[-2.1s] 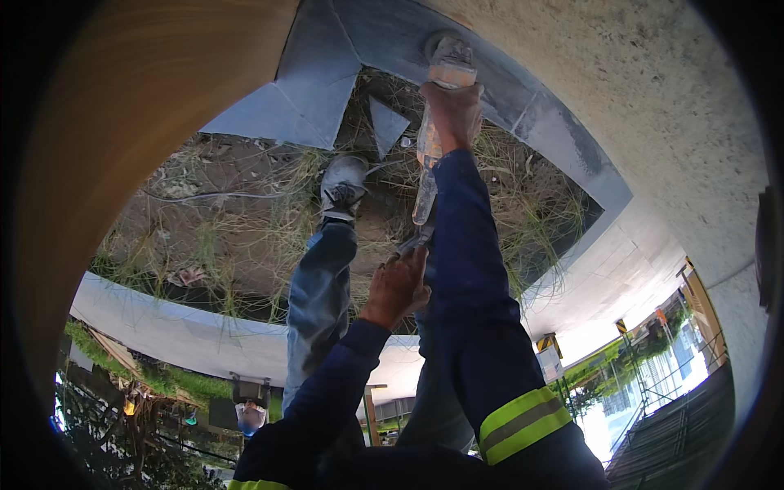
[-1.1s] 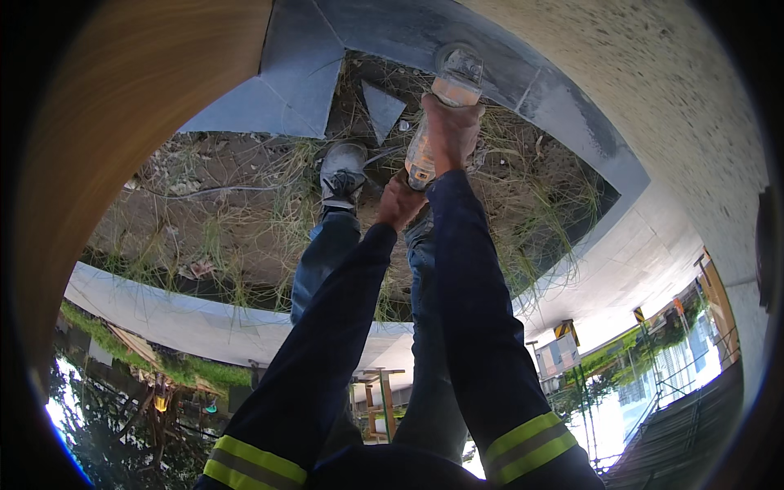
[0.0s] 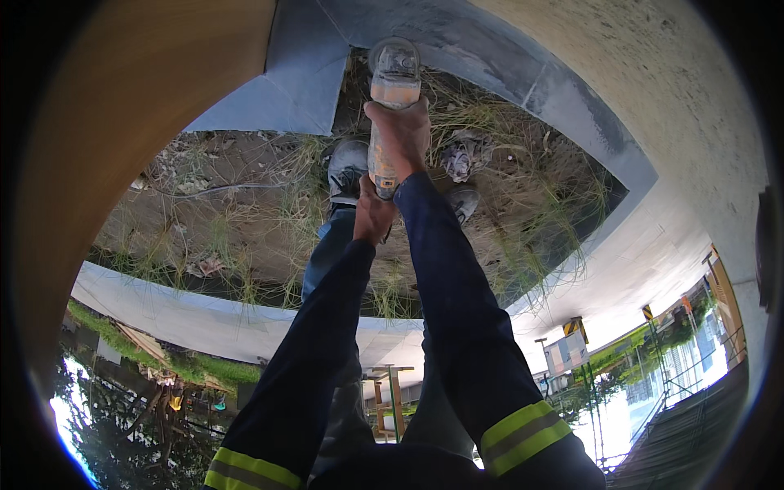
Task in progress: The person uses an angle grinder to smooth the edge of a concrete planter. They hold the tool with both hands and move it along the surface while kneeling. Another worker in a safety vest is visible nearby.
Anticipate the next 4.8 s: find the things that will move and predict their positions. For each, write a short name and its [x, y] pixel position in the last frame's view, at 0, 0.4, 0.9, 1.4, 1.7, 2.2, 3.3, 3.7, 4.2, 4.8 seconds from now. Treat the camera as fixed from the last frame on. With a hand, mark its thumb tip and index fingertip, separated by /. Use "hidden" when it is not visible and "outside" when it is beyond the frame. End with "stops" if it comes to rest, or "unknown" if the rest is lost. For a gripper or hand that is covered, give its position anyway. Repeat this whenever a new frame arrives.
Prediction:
dusty orange corded angle grinder: [393, 119] [433, 126] [453, 121] [462, 104] [472, 92] [470, 87] [468, 77] [470, 78] [482, 73] [463, 79]
left hand: [407, 191]/[376, 166] [446, 327]/[440, 284] [447, 306]/[450, 268] [446, 299]/[448, 257] [448, 297]/[449, 254] [451, 295]/[451, 252] stops
right hand: [373, 109]/[404, 104] [416, 111]/[444, 105] [432, 104]/[463, 92] [438, 92]/[466, 74] [444, 80]/[471, 62] [441, 84]/[466, 59] [437, 76]/[461, 48] [442, 81]/[462, 53] [452, 72]/[473, 46] [436, 83]/[457, 50]

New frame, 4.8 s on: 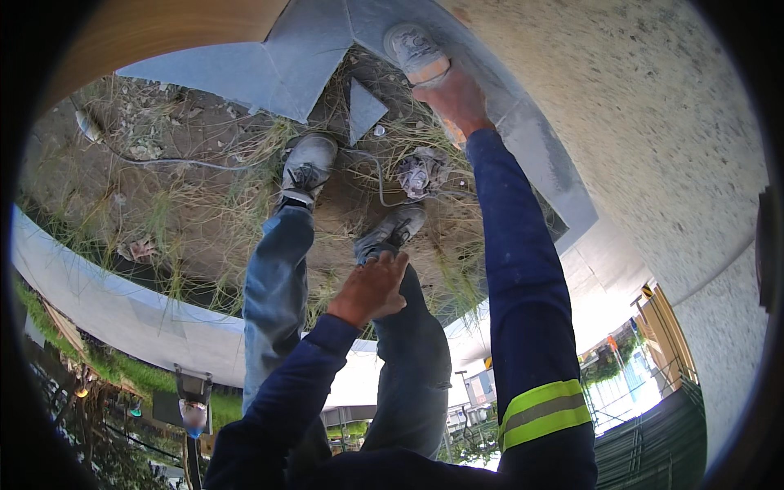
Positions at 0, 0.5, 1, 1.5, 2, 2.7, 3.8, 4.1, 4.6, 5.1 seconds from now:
dusty orange corded angle grinder: [441, 94] [440, 86] [441, 73] [435, 67] [441, 71] [440, 93] [451, 115] [461, 113] [460, 111] [451, 109]
right hand: [416, 92]/[442, 67] [413, 84]/[441, 59] [410, 72]/[439, 49] [403, 64]/[433, 39] [415, 63]/[437, 44] [414, 83]/[438, 67] [426, 105]/[445, 89] [438, 104]/[456, 91] [436, 102]/[458, 89] [426, 101]/[449, 85]

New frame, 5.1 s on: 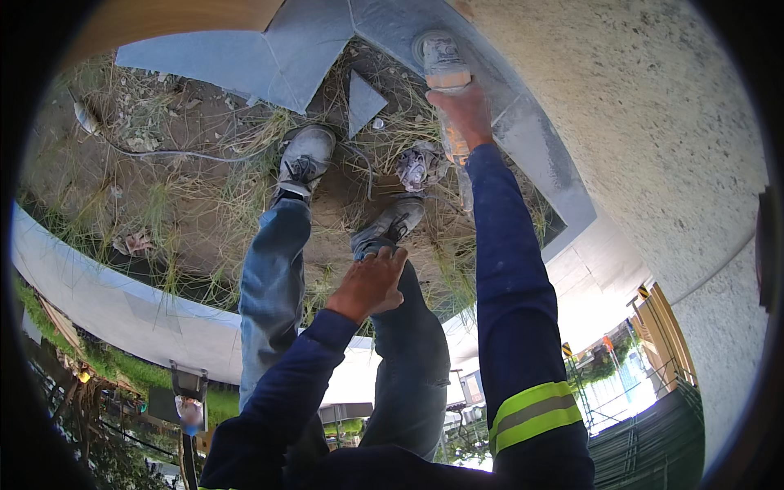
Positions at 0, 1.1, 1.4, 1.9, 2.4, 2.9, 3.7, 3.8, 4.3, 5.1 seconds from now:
dusty orange corded angle grinder: [452, 103] [445, 93] [449, 99] [451, 98] [447, 93] [441, 89] [451, 95] [441, 92] [448, 94] [448, 81]
right hand: [428, 94]/[451, 79] [422, 85]/[444, 67] [426, 91]/[445, 76] [426, 88]/[446, 74] [423, 83]/[444, 67] [418, 79]/[440, 63] [424, 82]/[446, 70] [418, 82]/[442, 68] [425, 82]/[446, 71] [425, 68]/[444, 61]

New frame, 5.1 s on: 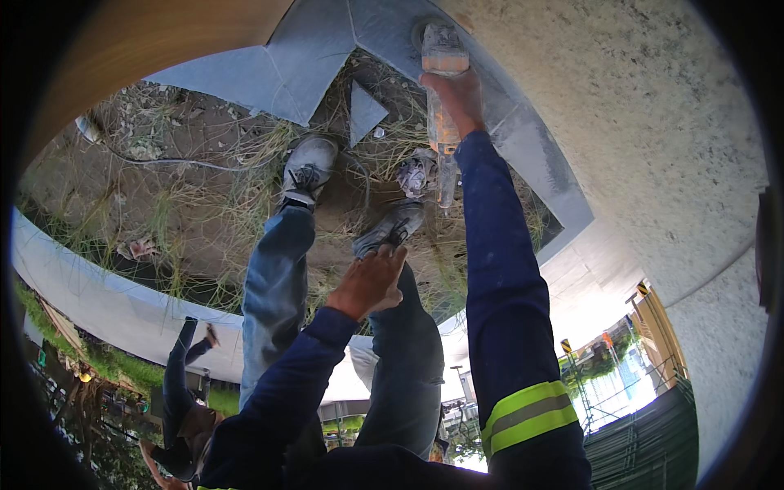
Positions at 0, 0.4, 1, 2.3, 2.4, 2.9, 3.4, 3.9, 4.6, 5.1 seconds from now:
dusty orange corded angle grinder: [445, 92] [442, 89] [452, 87] [461, 90] [448, 79] [418, 96] [431, 97] [431, 101] [439, 111] [438, 105]
left hand: [397, 296]/[401, 253] [398, 295]/[400, 252] [411, 280]/[413, 249] [420, 274]/[421, 254] [415, 283]/[413, 257] [393, 305]/[393, 271] [393, 308]/[394, 268] stops
right hand: [422, 80]/[440, 71] [420, 79]/[437, 68] [429, 68]/[437, 54] [428, 78]/[435, 62] [422, 82]/[431, 66] [399, 86]/[422, 77] [408, 84]/[430, 77] [411, 90]/[433, 82] [421, 98]/[440, 91] [417, 90]/[438, 82]

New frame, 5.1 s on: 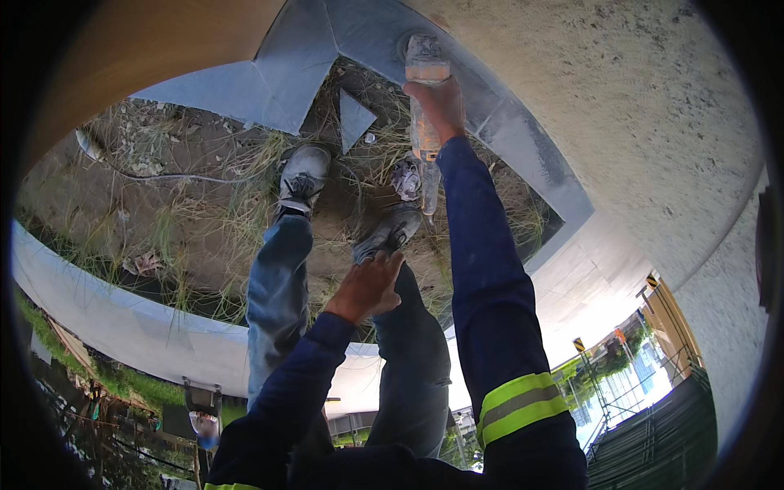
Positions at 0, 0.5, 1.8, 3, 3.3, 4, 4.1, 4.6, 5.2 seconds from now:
dusty orange corded angle grinder: [428, 100] [431, 96] [402, 100] [395, 85] [416, 113] [416, 99] [406, 96] [400, 88] [378, 80]
left hand: [395, 299]/[397, 257] [396, 299]/[397, 257] [383, 311]/[392, 274] [376, 306]/[388, 271] stops
right hand: [406, 87]/[427, 79] [409, 84]/[427, 79] [385, 80]/[405, 80] [379, 69]/[406, 72] [401, 92]/[425, 94] [401, 81]/[424, 85] [394, 81]/[418, 83] [386, 74]/[411, 76] [360, 66]/[392, 64]

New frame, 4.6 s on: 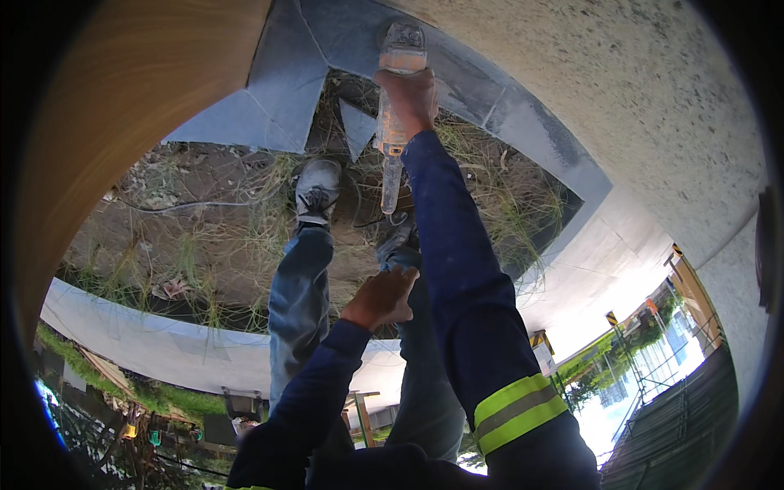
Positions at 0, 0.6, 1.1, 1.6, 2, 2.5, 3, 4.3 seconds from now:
dusty orange corded angle grinder: [398, 91] [374, 86] [416, 101] [413, 103] [376, 89] [375, 80] [415, 101] [417, 103]
right hand: [381, 79]/[408, 76] [353, 75]/[386, 67] [396, 86]/[411, 83] [393, 85]/[407, 83] [357, 77]/[380, 73] [352, 68]/[384, 63] [395, 82]/[409, 78] [397, 84]/[411, 82]

